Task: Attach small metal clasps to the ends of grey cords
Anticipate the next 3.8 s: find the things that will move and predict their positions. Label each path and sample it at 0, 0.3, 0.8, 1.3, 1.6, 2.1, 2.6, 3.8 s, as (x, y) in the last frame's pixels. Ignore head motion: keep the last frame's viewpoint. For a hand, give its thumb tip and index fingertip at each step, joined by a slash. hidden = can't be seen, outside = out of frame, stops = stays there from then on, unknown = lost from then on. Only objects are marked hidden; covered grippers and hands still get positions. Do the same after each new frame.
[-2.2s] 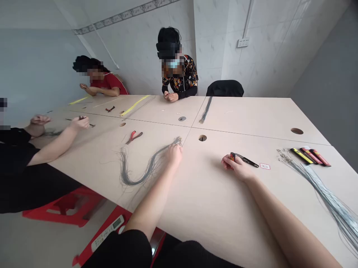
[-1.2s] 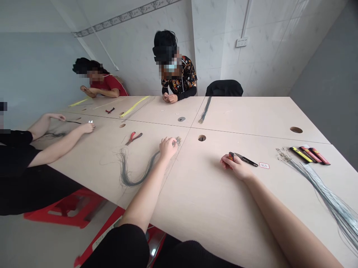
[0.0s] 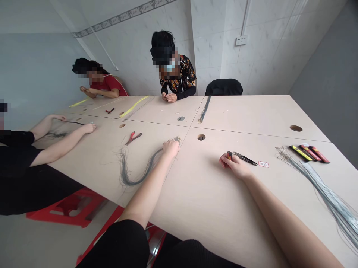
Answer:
left hand: (176, 147)/(177, 150) (176, 148)/(178, 150) (172, 144)/(174, 146) (171, 144)/(172, 142) (172, 145)/(177, 146) (175, 145)/(180, 147) (178, 147)/(183, 146) (185, 149)/(186, 147)

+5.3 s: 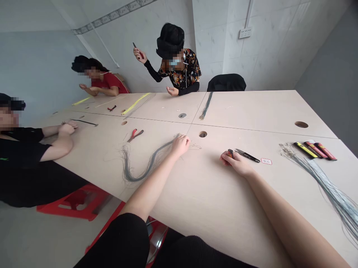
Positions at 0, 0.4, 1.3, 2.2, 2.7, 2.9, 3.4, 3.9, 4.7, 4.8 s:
left hand: (187, 141)/(190, 143) (177, 139)/(179, 139) (191, 144)/(194, 145) (194, 145)/(197, 147) (188, 140)/(192, 141) (185, 142)/(189, 144) (183, 148)/(184, 151) (186, 154)/(187, 155) (187, 150)/(186, 152) (184, 150)/(185, 152)

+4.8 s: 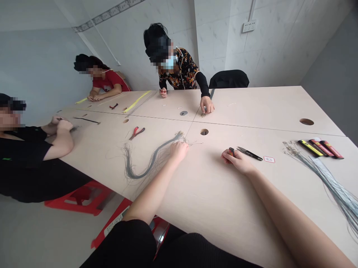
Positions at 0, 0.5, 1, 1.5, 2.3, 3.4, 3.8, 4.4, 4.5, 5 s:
single grey cord with metal clasp: hidden (190, 144) (190, 144) (190, 142) (188, 143) (200, 141) (214, 150) (217, 153) stops
left hand: (185, 148)/(186, 150) (188, 147)/(189, 148) (188, 146)/(190, 148) (189, 143)/(191, 145) (187, 144)/(189, 146) (206, 145)/(207, 147) (213, 151)/(214, 152) (215, 153)/(215, 155) stops
right hand: (223, 153)/(225, 161) (222, 153)/(225, 161) (222, 153)/(225, 161) (222, 154)/(225, 161) (222, 154)/(224, 161) (228, 148)/(227, 154) (223, 154)/(222, 155) (220, 155)/(222, 157) (221, 155)/(222, 157) (223, 157)/(221, 158)

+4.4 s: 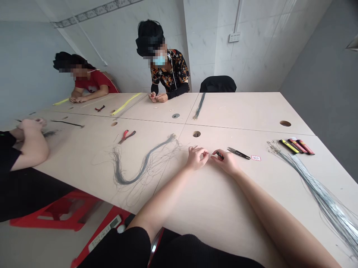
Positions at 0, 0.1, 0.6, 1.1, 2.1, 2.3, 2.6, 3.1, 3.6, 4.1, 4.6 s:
left hand: (207, 154)/(208, 156) (207, 154)/(208, 156) (208, 154)/(208, 156) (208, 154)/(209, 154) (215, 158)/(212, 159) (216, 158)/(212, 160) (216, 158)/(212, 160) (214, 158)/(213, 161) stops

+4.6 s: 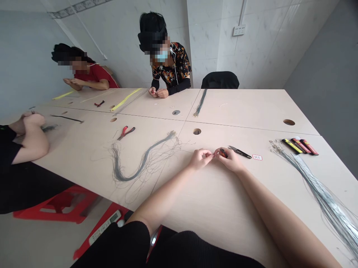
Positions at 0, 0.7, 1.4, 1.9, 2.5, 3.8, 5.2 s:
single grey cord with metal clasp: (214, 154) (213, 155) (213, 155) (213, 155) (212, 152) (214, 145) (216, 148)
left hand: (214, 155)/(212, 160) (213, 155)/(212, 160) (213, 155)/(211, 160) (212, 155)/(211, 160) (211, 152)/(210, 157) (215, 144)/(215, 148) (217, 148)/(215, 154)
right hand: (216, 154)/(215, 158) (216, 154)/(215, 158) (216, 154)/(216, 157) (217, 155)/(216, 158) (218, 151)/(217, 153) (218, 149)/(223, 160) (217, 152)/(221, 161)

